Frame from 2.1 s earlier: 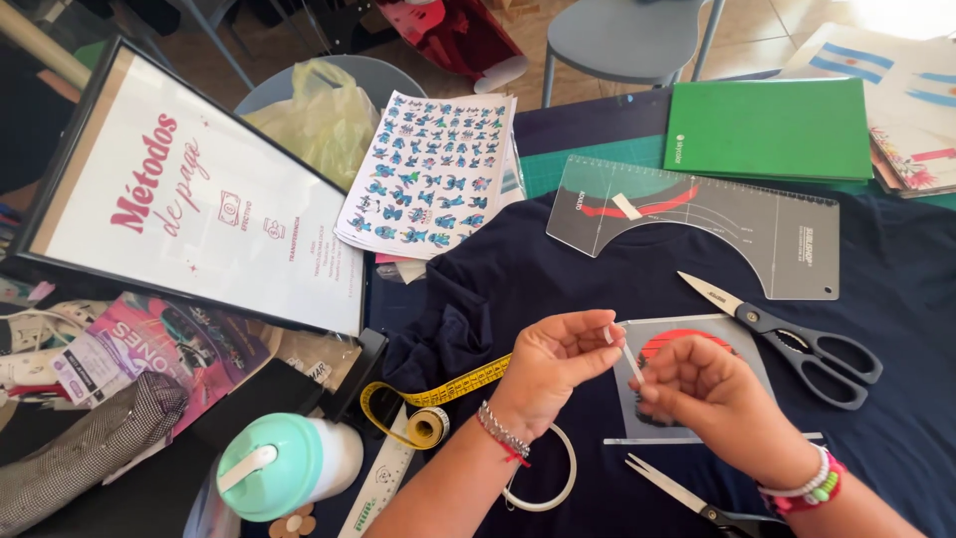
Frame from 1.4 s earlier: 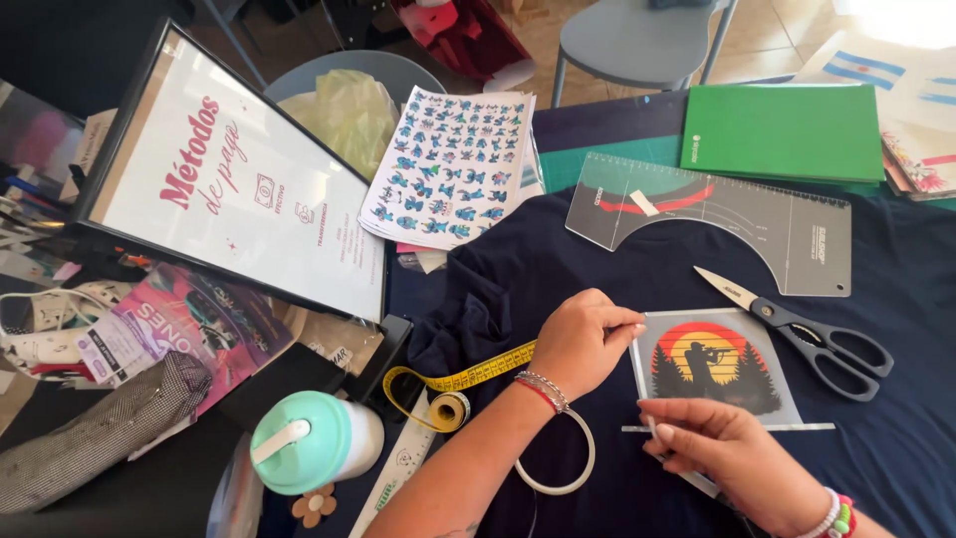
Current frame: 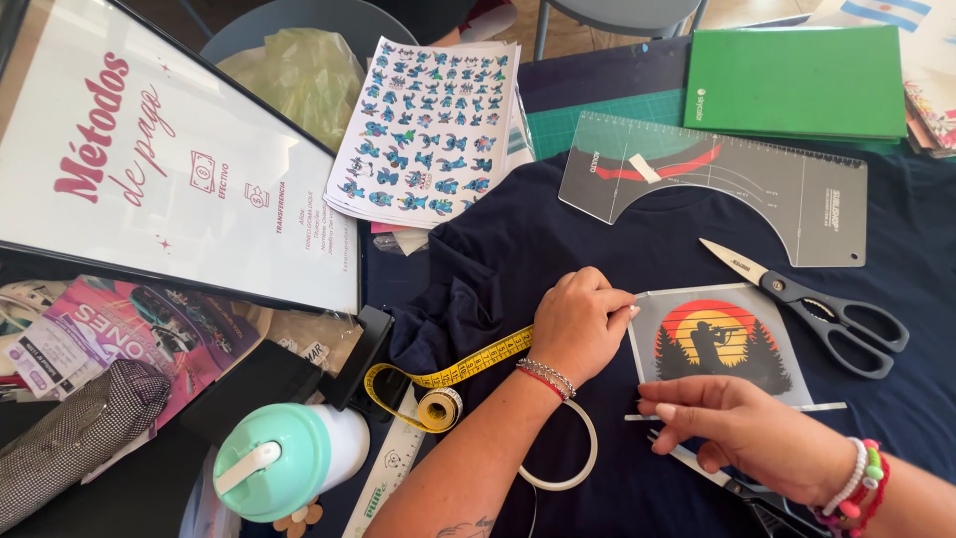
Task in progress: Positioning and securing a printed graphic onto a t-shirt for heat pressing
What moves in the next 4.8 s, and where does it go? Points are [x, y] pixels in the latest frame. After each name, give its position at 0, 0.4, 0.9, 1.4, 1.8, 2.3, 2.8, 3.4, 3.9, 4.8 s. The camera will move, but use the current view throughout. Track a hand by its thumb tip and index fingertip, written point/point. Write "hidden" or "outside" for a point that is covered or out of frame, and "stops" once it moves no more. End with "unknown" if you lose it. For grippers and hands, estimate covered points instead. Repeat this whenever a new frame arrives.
white tape roll: [556, 444] [556, 444] [556, 444] [556, 444] [556, 444] [556, 444] [556, 444] [563, 441] [564, 418] [564, 418]
black-handled scissors: [735, 486] [735, 486] [735, 486] [735, 486] [735, 486] [735, 486] [735, 486] [735, 486] [735, 486] outside
left hand: [630, 309]/[631, 310] [631, 311]/[631, 305] [630, 310]/[631, 304] [628, 300]/[628, 288] [635, 350]/[637, 312] [655, 347]/[639, 308] outside/[560, 521] outside outside outside
right hand: [661, 412]/[634, 396] [674, 434]/[642, 415] [656, 433]/[631, 384] [672, 476]/[643, 424] [674, 472]/[646, 425] [669, 469]/[644, 418] [657, 470]/[634, 440] [576, 401]/[577, 402] [636, 403]/[637, 384] outside

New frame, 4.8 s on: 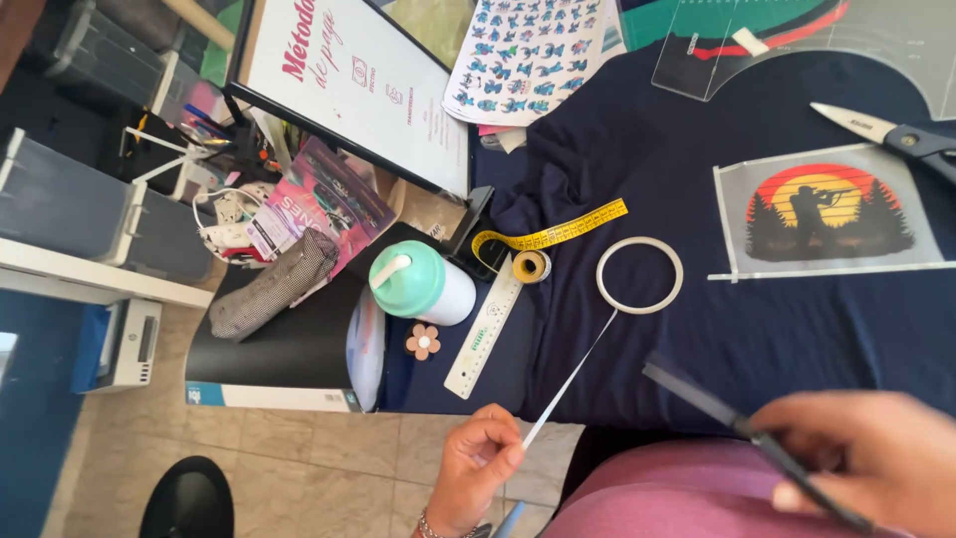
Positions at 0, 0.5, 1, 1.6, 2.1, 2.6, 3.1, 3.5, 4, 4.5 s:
white tape strip: hidden hidden [577, 392] [773, 324] [895, 254] [939, 265] [918, 259] [914, 257] [930, 239] [940, 233]
black-handled scissors: [747, 429] [644, 407] [719, 392] [766, 368] stops
grey kitchen scissors: [917, 143] [917, 143] [917, 143] [917, 143] outside outside stops
left hand: [523, 447]/[519, 451] [521, 443]/[519, 449] [527, 436]/[530, 437] [713, 365]/[699, 377] [827, 298]/[816, 304] [853, 305]/[839, 307] [838, 306]/[836, 314] [829, 271]/[823, 281] [928, 182]/[937, 195] [937, 171]/outside
right hand: [786, 473]/[750, 428] [665, 442]/[632, 447] [755, 441]/[750, 398] [921, 270]/[932, 239] outside outside outside [954, 323]/outside outside [926, 295]/[921, 272]

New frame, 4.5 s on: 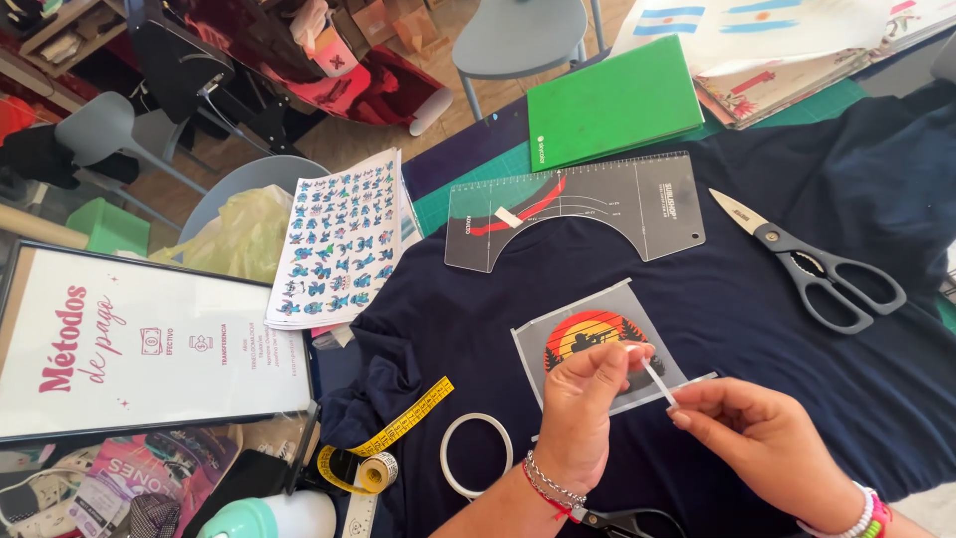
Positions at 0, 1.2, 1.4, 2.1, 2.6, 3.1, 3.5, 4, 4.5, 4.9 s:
white tape strip: [657, 380] [660, 323] [658, 324] [658, 329] [656, 333] [651, 328] [660, 337] [656, 326] stops
left hand: [620, 349]/[645, 353] [640, 291]/[643, 291] [637, 291]/[641, 293] [640, 293]/[639, 295] [641, 295]/[638, 296] [636, 292]/[639, 294] [637, 292]/[634, 293] [640, 317]/[637, 297] [668, 359]/[640, 286] [676, 374]/[633, 284]
right hand: [679, 422]/[670, 400] [681, 364]/[687, 358] [682, 361]/[686, 356] [685, 365]/[684, 357] [680, 358]/[685, 331] [694, 387]/[667, 357] [708, 409]/[683, 379] [705, 409]/[681, 381] [688, 373]/[670, 354] [689, 351]/[658, 322]

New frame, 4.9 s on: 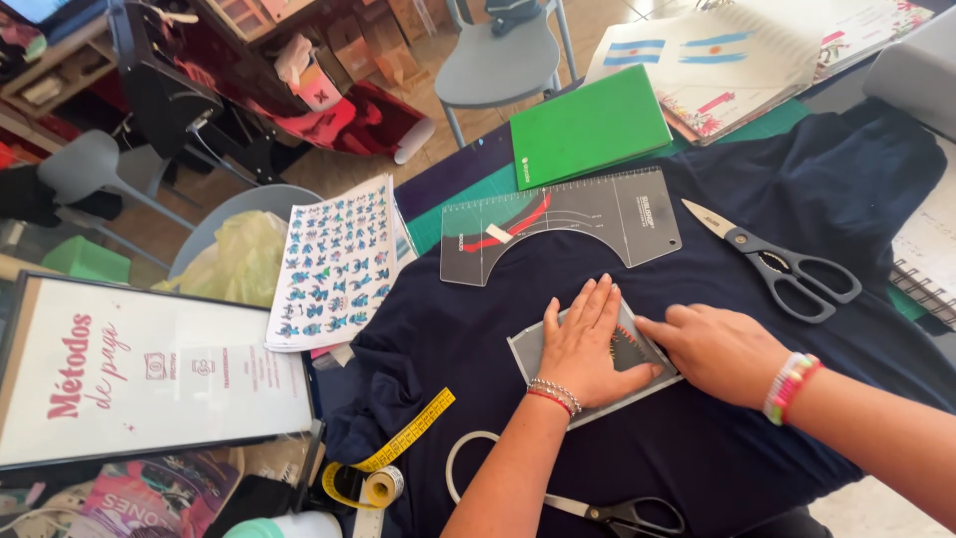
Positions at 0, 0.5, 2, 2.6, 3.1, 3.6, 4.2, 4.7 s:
grey kitchen scissors: [757, 248] [757, 248] [753, 243] [925, 210] hidden hidden hidden hidden
clear t-shirt alignment ruler: [559, 218] [559, 218] [559, 218] [559, 218] [559, 218] [565, 198] [448, 168] [431, 181]
right hand: [670, 350]/[640, 325] [712, 396]/[673, 359] [772, 294]/[795, 237] [889, 252]/[946, 221] [712, 222]/[711, 201] [667, 192]/[662, 183] [659, 209]/[654, 183] [649, 237]/[640, 218]

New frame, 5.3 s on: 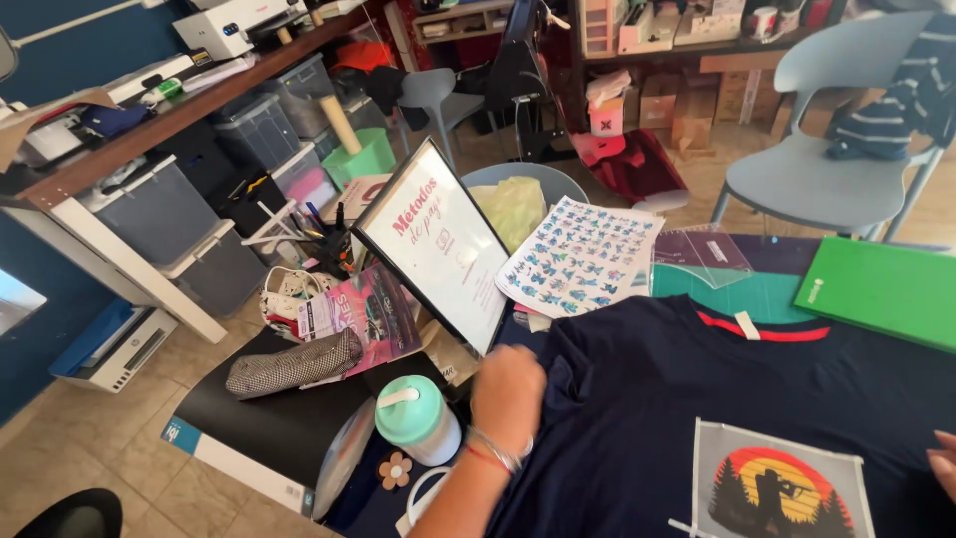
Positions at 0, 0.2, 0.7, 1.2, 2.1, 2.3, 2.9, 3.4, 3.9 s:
black-handled scissors: outside outside outside outside [565, 530] [550, 525] [548, 483] stops
navy t-shirt: [754, 441] [754, 441] [754, 441] [754, 441] [727, 459] [742, 464] outside outside outside
left hand: [535, 377]/[532, 388] [539, 386]/[554, 386] [546, 395]/[556, 400] [559, 347]/[548, 351] outside outside/[574, 493] outside/[665, 530] outside outside
right hand: [928, 449]/[930, 424] [927, 455]/[927, 431] [927, 470]/[925, 441] [817, 465]/[801, 444] [735, 411]/[714, 434] [814, 439]/[792, 415] outside outside outside

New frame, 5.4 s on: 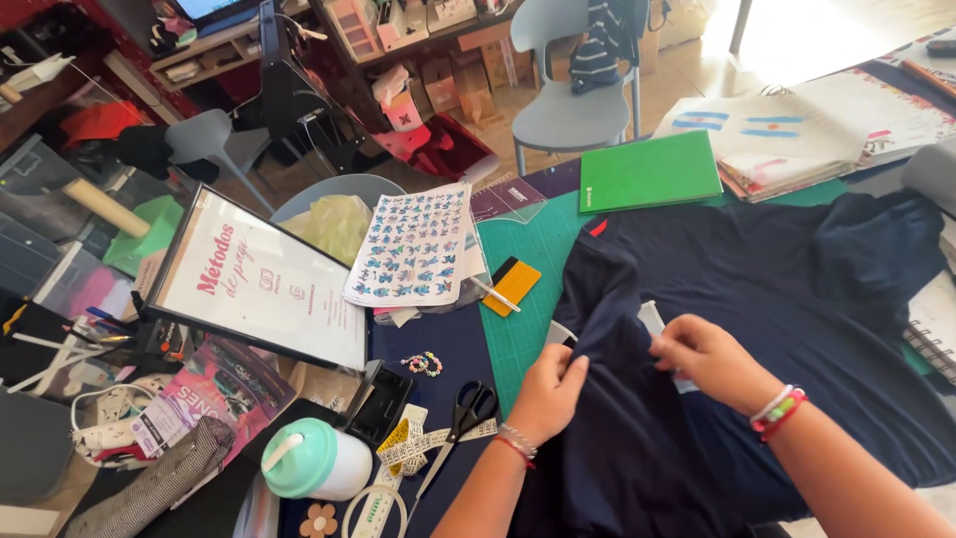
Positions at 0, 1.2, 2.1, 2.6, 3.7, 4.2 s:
navy t-shirt: [710, 359] [693, 353] [721, 362] [700, 365] [684, 380] [690, 368]
left hand: [584, 361]/[577, 360] [550, 374]/[528, 340] [563, 323]/[567, 295] [580, 421]/[575, 409] [482, 426]/[483, 419] [574, 505]/[599, 503]
right hand: [655, 344]/[660, 348] [650, 359]/[660, 329] [688, 332]/[679, 296] [617, 424]/[618, 385] [676, 482]/[671, 413] [713, 522]/[701, 483]

